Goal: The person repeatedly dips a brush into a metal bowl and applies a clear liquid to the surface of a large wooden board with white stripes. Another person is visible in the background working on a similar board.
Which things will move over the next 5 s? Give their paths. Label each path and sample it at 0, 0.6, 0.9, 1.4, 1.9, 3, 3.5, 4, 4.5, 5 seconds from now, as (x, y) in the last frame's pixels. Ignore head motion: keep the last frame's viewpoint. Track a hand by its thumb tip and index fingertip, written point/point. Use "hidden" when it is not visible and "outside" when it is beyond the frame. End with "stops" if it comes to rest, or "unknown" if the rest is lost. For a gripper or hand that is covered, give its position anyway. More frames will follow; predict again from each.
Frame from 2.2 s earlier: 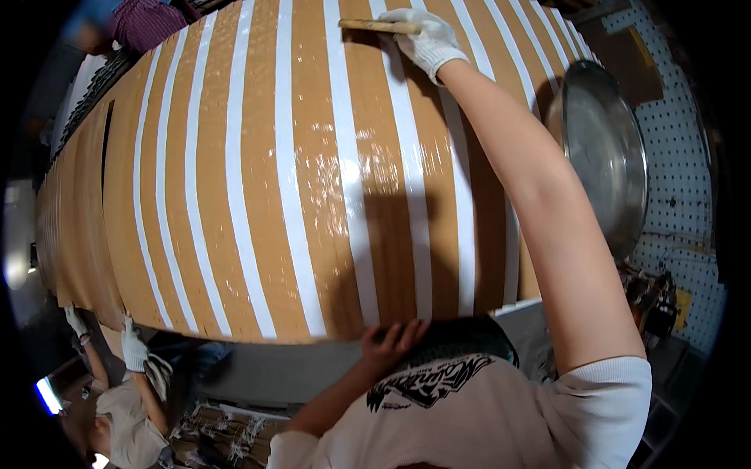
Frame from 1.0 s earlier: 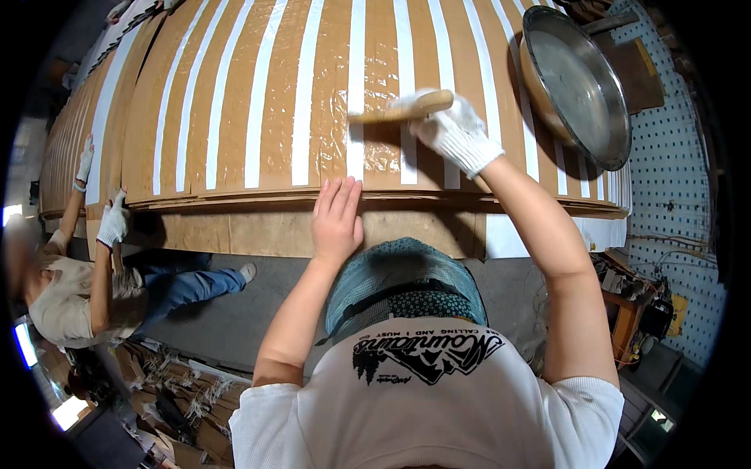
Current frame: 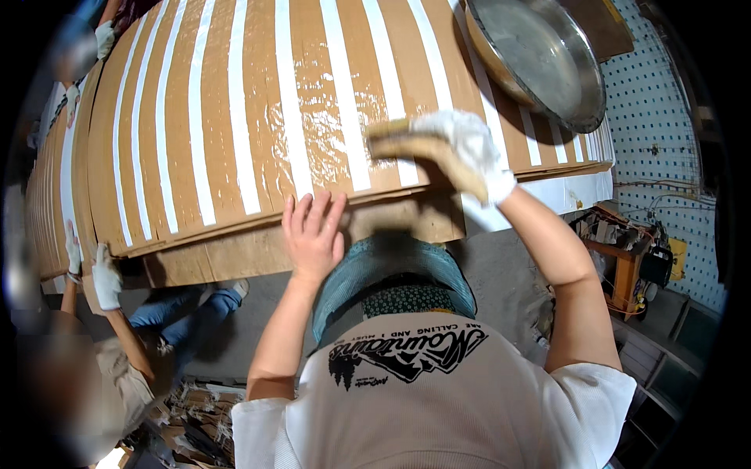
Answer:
wide wooden brush: (413, 144) outside outside outside outside (569, 243) (620, 246) (612, 119) (589, 58) (611, 84)
large metal bowl: (537, 59) (537, 59) (537, 59) (537, 59) (537, 59) (537, 59) (537, 59) (481, 43) (562, 53) (621, 89)
left hand: (332, 230)/(341, 196) (341, 229)/(350, 211) (346, 239)/(354, 224) (348, 225)/(355, 208) (338, 226)/(349, 209) (450, 237)/(455, 215) (448, 50)/(427, 44) (370, 14)/(358, 26) (383, 21)/(377, 44) (583, 61)/(529, 48)
right hand: (422, 144)/(406, 133) outside outside outside outside (587, 235)/(575, 224) (632, 240)/(625, 227) (626, 114)/(611, 109) (603, 56)/(583, 49) (618, 78)/(608, 77)

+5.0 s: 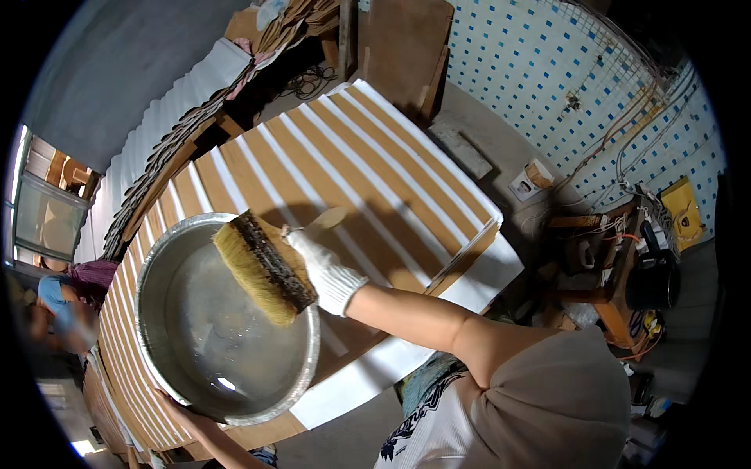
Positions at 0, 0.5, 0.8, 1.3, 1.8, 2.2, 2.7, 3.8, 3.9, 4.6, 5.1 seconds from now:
wide wooden brush: (270, 265) (522, 151) (561, 134) (526, 125) (479, 115) (484, 123) (469, 135) (485, 126) (482, 124) (272, 224) (201, 309)
large metal bowl: (228, 319) (479, 164) (517, 146) (496, 139) (462, 139) stops
left hand: (154, 394)/(160, 382) (390, 255)/(395, 242) (479, 186)/(479, 194) (487, 178)/(475, 181) (463, 180)/(452, 187) (459, 178)/(442, 191) (507, 199)/(486, 199) (492, 269)/(490, 270) (489, 278)/(487, 278) outside outside
right hand: (285, 228)/(277, 240) (538, 132)/(524, 138) (573, 122)/(562, 126) (534, 111)/(525, 117) (483, 102)/(479, 107) (486, 109)/(482, 116) (476, 130)/(471, 130) (495, 118)/(490, 126) (492, 114)/(486, 123) (280, 201)/(276, 216) (196, 292)/(194, 296)

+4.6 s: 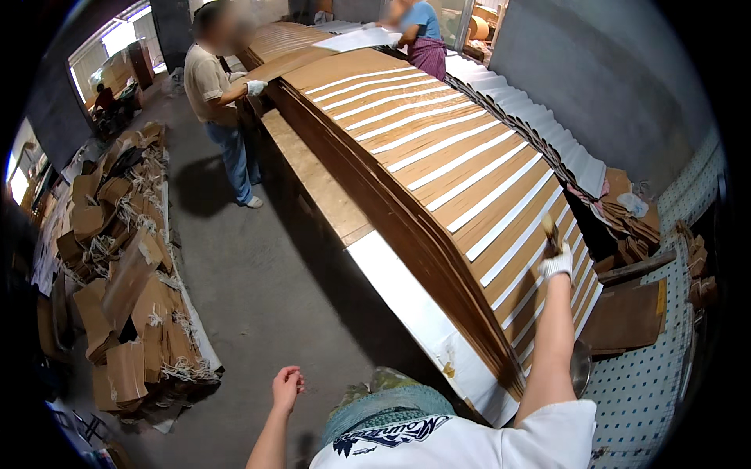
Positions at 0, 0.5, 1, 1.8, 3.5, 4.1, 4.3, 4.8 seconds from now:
wide wooden brush: (552, 234) (491, 177) (438, 142) (458, 124) (373, 153) (408, 149) (384, 165) (473, 131)
left hand: (297, 372)/(300, 368) (279, 272)/(282, 263) (321, 185)/(332, 171) (338, 179)/(353, 176) (342, 164)/(364, 156) (343, 156)/(367, 149) (342, 157)/(366, 151) (332, 161)/(356, 160)
right hand: (565, 239)/(558, 237) (507, 176)/(502, 174) (441, 139)/(449, 142) (456, 126)/(468, 135) (387, 155)/(389, 151) (406, 157)/(409, 153) (393, 167)/(394, 164) (474, 135)/(487, 139)

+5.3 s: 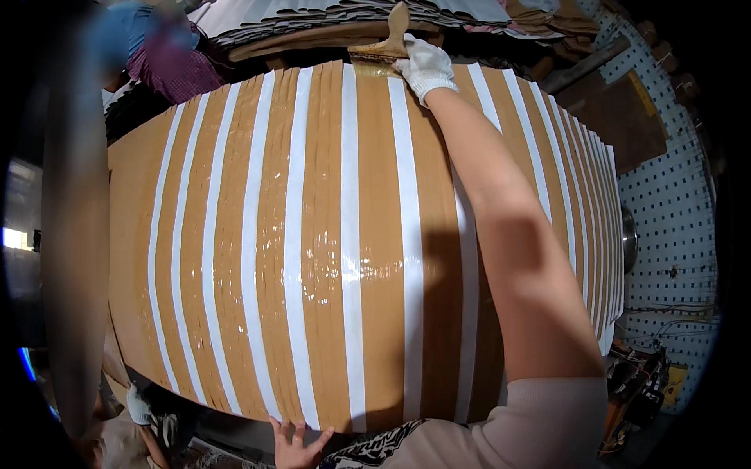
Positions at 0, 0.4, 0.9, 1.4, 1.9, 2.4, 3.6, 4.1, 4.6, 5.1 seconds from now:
wide wooden brush: (379, 55) (400, 245) (436, 385) (446, 394) (382, 414) (314, 412) (298, 206) (243, 127) (280, 123) (277, 104)
left hand: (316, 440)/(330, 429) (316, 445)/(333, 423) (312, 436)/(333, 417) (314, 431)/(334, 417) (316, 432)/(335, 419) (278, 425)/(268, 413) (281, 424)/(274, 409) (279, 430)/(275, 415) (276, 432)/(268, 417) (277, 432)/(268, 416)
right hand: (390, 63)/(398, 47) (423, 243)/(413, 231) (462, 389)/(457, 379) (463, 403)/(455, 393) (409, 423)/(394, 413) (346, 422)/(330, 408) (301, 231)/(338, 209) (254, 143)/(275, 124) (289, 126)/(312, 107) (281, 113)/(304, 108)

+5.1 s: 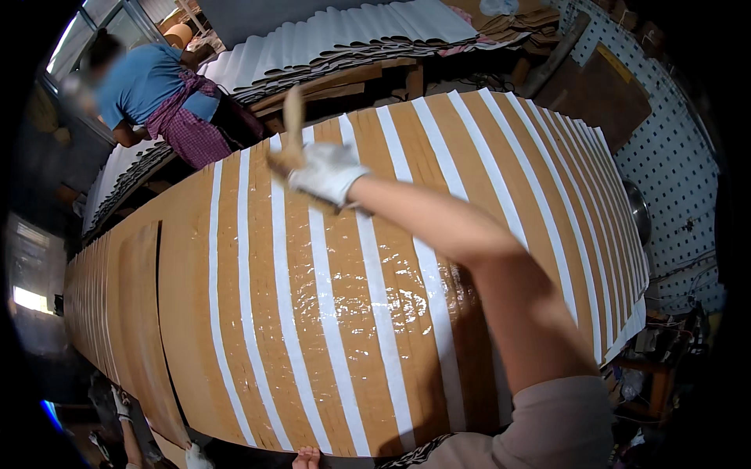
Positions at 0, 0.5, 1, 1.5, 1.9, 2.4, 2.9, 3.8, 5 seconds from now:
wide wooden brush: (290, 162) (475, 93) (342, 144) (288, 219) (487, 213) (323, 316) (339, 370) (369, 392) (601, 316)
left hand: (326, 466)/(316, 451) (326, 465)/(318, 448) (325, 462)/(320, 448) (324, 456)/(320, 444) (327, 453)/(322, 442) (322, 451)/(315, 438) (340, 460)/(326, 448) (326, 454)/(317, 442) (519, 423)/(532, 406)
right hand: (295, 169)/(313, 162) (455, 93)/(471, 97) (335, 164)/(350, 157) (289, 235)/(314, 229) (478, 208)/(483, 200) (319, 340)/(341, 329) (339, 388)/(360, 380) (373, 409)/(384, 405) (604, 320)/(607, 305)

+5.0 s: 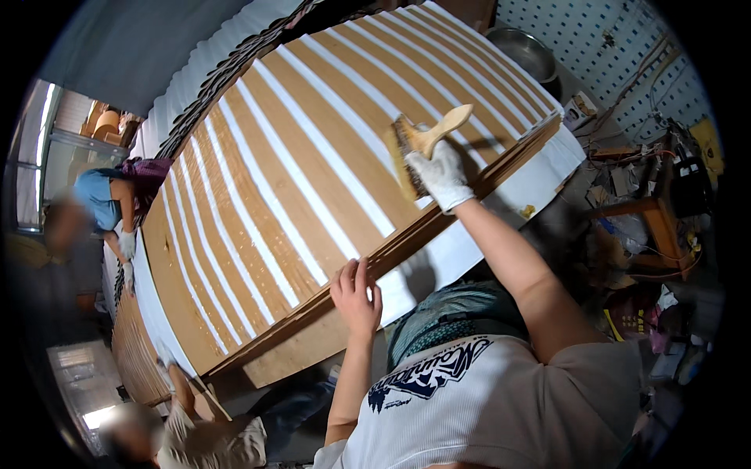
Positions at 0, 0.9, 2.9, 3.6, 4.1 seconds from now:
wide wooden brush: (412, 152) (570, 178) (543, 59) (424, 77) (286, 196)
left hand: (370, 284)/(362, 261) (472, 197)/(477, 178) (492, 116)/(475, 98) (397, 232)/(380, 222) (353, 307)/(340, 280)
right hand: (413, 153)/(420, 138) (591, 172)/(579, 165) (551, 54)/(548, 56) (421, 49)/(410, 52) (293, 191)/(284, 177)

